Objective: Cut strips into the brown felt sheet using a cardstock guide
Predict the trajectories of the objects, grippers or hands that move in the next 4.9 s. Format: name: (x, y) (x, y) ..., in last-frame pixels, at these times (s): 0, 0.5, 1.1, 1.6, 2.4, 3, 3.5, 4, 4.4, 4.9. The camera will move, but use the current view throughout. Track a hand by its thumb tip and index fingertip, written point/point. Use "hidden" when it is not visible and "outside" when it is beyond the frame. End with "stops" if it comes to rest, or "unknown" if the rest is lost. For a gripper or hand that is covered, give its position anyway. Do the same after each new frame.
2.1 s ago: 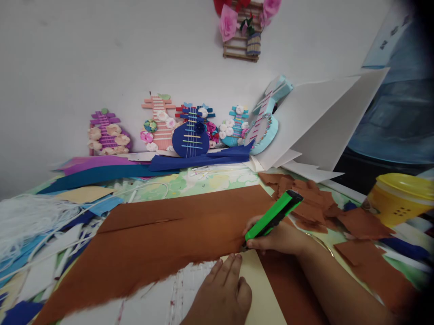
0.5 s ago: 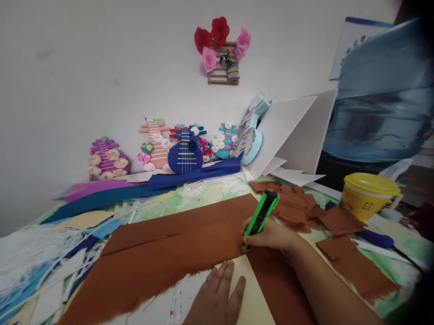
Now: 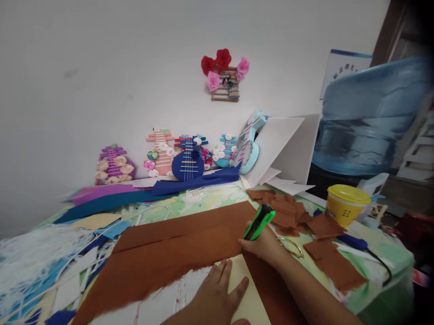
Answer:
green and black utility knife: (263, 225) (272, 232) (270, 233) (270, 233) (267, 229) (267, 227) (269, 228) (265, 228) (265, 226) (262, 228)
left hand: outside/(248, 278) outside/(246, 284) (258, 324)/(247, 266) stops

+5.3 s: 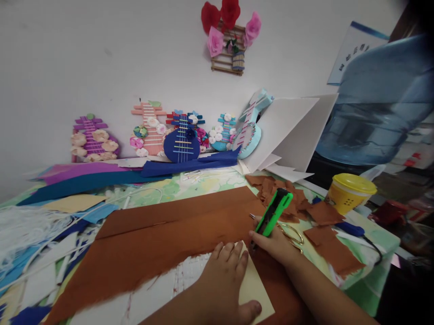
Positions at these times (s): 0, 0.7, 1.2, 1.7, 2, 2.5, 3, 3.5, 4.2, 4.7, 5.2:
green and black utility knife: (273, 214) (262, 217) (267, 217) (262, 216) (265, 214) (272, 211) (294, 239) (295, 241) (299, 252) (293, 259) (294, 263)
pale yellow cardstock guide: (249, 282) (249, 281) (248, 283) (248, 282) (248, 282) (246, 280) (246, 283) (241, 289) (241, 299) stops
right hand: (248, 233)/(258, 235) (246, 236)/(253, 237) (246, 234)/(252, 236) (244, 234)/(253, 235) (244, 230)/(253, 234) (248, 224)/(252, 225) (257, 245)/(263, 251) (259, 245)/(263, 251) (258, 250)/(265, 253) (255, 254)/(259, 256) (258, 257)/(260, 259)

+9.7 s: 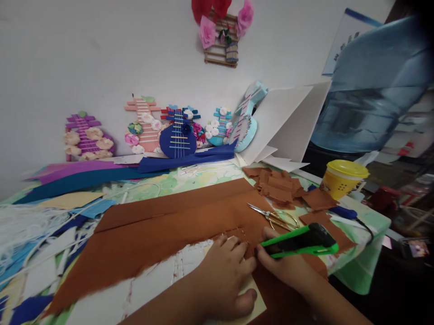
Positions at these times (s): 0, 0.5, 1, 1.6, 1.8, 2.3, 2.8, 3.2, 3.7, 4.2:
green and black utility knife: (297, 242) (303, 236) (301, 237) (293, 236) (294, 228) (297, 228) (297, 227) (289, 231) (291, 227) (292, 225)
left hand: (257, 297)/(257, 262) (257, 296)/(255, 268) (256, 296)/(253, 271) (257, 297)/(252, 271) (257, 297)/(251, 273) (257, 297)/(250, 273) (257, 295)/(252, 272) (257, 296)/(257, 268) stops

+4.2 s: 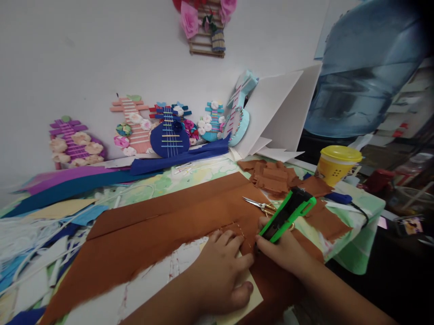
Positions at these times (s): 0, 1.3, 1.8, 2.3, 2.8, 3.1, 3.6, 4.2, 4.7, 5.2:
green and black utility knife: (285, 216) (284, 215) (280, 217) (285, 214) (272, 217) (289, 213) (281, 212) (284, 213) (280, 215) (276, 216)
pale yellow cardstock guide: (236, 273) (237, 272) (236, 272) (236, 272) (234, 272) (234, 273) (235, 284) (234, 283) (234, 282) (232, 286)
left hand: (253, 289)/(253, 262) (252, 288)/(252, 263) (251, 287)/(252, 262) (252, 288)/(253, 263) (250, 287)/(249, 266) (251, 287)/(253, 263) (256, 313)/(259, 267) (255, 308)/(255, 269) (254, 295)/(259, 268) (253, 301)/(262, 275)
right hand: (259, 237)/(265, 238) (258, 237)/(265, 239) (258, 242)/(264, 242) (262, 241)/(266, 239) (258, 246)/(263, 244) (265, 239)/(270, 238) (261, 242)/(265, 238) (262, 240)/(265, 239) (264, 245)/(267, 243) (261, 247)/(265, 248)

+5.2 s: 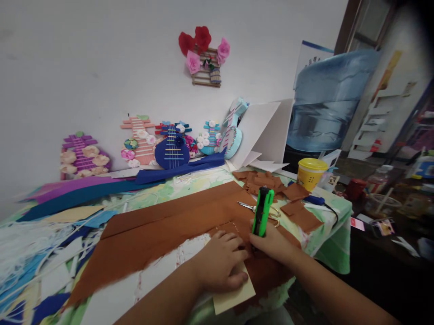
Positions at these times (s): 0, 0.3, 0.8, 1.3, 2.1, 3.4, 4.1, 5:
green and black utility knife: (262, 212) (266, 215) (266, 214) (271, 218) (275, 216) (268, 219) (274, 218) (265, 218)
left hand: (246, 277)/(253, 258) (246, 277)/(251, 260) (246, 277)/(250, 262) (246, 278)/(249, 262) (246, 278)/(250, 262) (244, 279)/(252, 261) (244, 280)/(253, 262) (244, 288)/(257, 266)

